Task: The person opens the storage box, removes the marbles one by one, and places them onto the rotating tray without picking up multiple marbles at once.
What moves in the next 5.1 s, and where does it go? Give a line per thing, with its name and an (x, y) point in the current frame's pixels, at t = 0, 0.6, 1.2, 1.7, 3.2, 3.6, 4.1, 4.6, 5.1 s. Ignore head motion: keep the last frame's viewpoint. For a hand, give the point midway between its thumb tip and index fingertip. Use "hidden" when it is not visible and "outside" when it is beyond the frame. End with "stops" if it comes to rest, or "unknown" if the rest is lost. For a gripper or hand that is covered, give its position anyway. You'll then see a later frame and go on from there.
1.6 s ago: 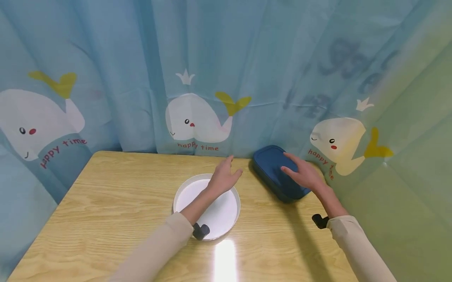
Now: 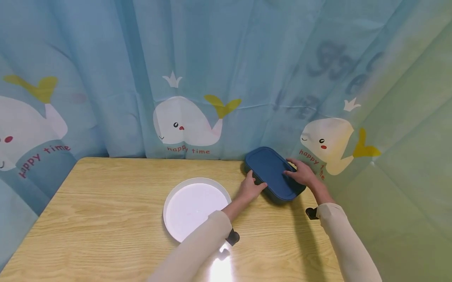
dark blue storage box base: (270, 184) (272, 183) (272, 185) (274, 187) (273, 190) (273, 193) (272, 200) (270, 205) (268, 208)
dark blue box lid: (275, 172) (275, 173) (275, 175) (276, 178) (274, 182) (274, 185) (272, 193) (270, 199) (269, 202)
left hand: (258, 176) (258, 174) (258, 176) (257, 178) (253, 179) (252, 183) (250, 190) (247, 197) (245, 201)
right hand: (285, 165) (283, 166) (283, 169) (284, 172) (288, 180) (288, 184) (288, 191) (287, 196) (285, 200)

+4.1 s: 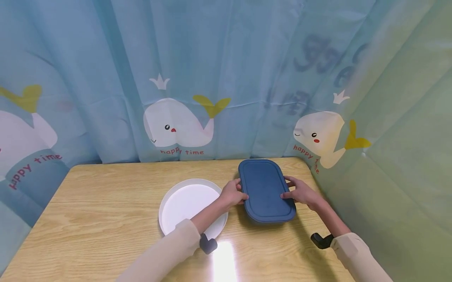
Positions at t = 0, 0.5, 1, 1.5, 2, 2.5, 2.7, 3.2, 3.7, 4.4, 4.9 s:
dark blue storage box base: (266, 197) (265, 202) (263, 205) (261, 206) stops
dark blue box lid: (266, 190) (265, 195) (263, 199) (262, 201) stops
left hand: (244, 189) (242, 195) (240, 199) (238, 202) (238, 201) (236, 201) (237, 201) (241, 205) (244, 214) (242, 221) (245, 220)
right hand: (282, 187) (281, 192) (280, 196) (278, 198) (277, 199) (277, 198) (275, 199) (265, 210) (261, 218) (258, 229) (257, 228)

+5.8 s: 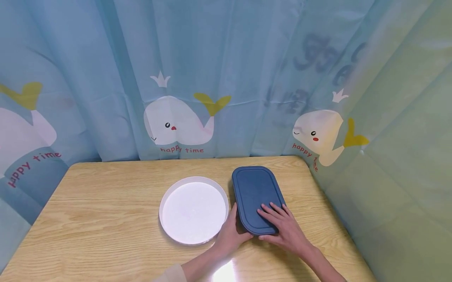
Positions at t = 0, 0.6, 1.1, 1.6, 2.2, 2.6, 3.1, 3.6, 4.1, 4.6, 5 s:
dark blue box lid: (260, 199) (260, 197) (261, 197) (263, 195) (274, 183) (284, 180) (294, 180) (306, 184) (310, 193) (307, 197) (305, 199)
right hand: (258, 225) (260, 222) (263, 222) (270, 217) (286, 204) (294, 203) (305, 199) (322, 199) (330, 205) unknown

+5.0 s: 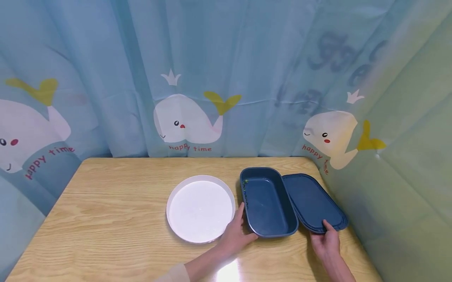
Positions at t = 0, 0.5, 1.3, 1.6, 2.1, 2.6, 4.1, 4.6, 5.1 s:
left hand: (250, 219) (251, 219) (251, 220) (251, 219) (251, 219) (251, 220) (234, 223) (215, 228) (200, 227)
right hand: (325, 217) (319, 225) (319, 236) (319, 237) (319, 238) (319, 239) (292, 199) (284, 192) (274, 184)

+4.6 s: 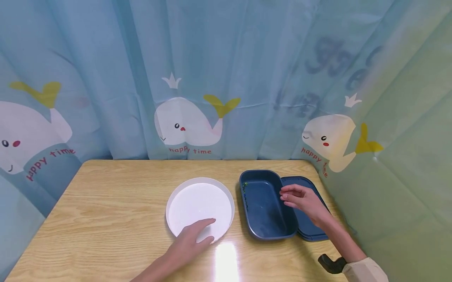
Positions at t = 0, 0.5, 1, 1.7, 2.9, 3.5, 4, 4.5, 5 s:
left hand: (214, 229) (200, 229) (192, 238) (191, 243) stops
right hand: (283, 194) (273, 186) (267, 181) (258, 184) (248, 185) stops

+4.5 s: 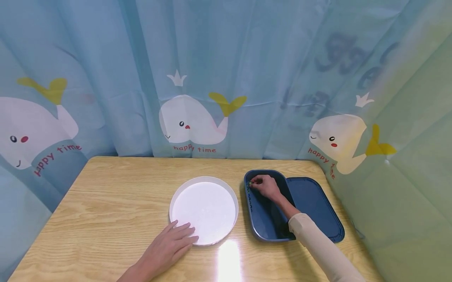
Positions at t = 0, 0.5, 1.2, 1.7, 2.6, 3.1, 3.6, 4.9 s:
small green marble: (251, 184) (253, 183) (253, 178) (236, 178) (210, 181) (199, 188) (196, 196) (197, 198)
right hand: (251, 185) (253, 184) (251, 178) (235, 179) (209, 182) (199, 190) (196, 197) (198, 199)

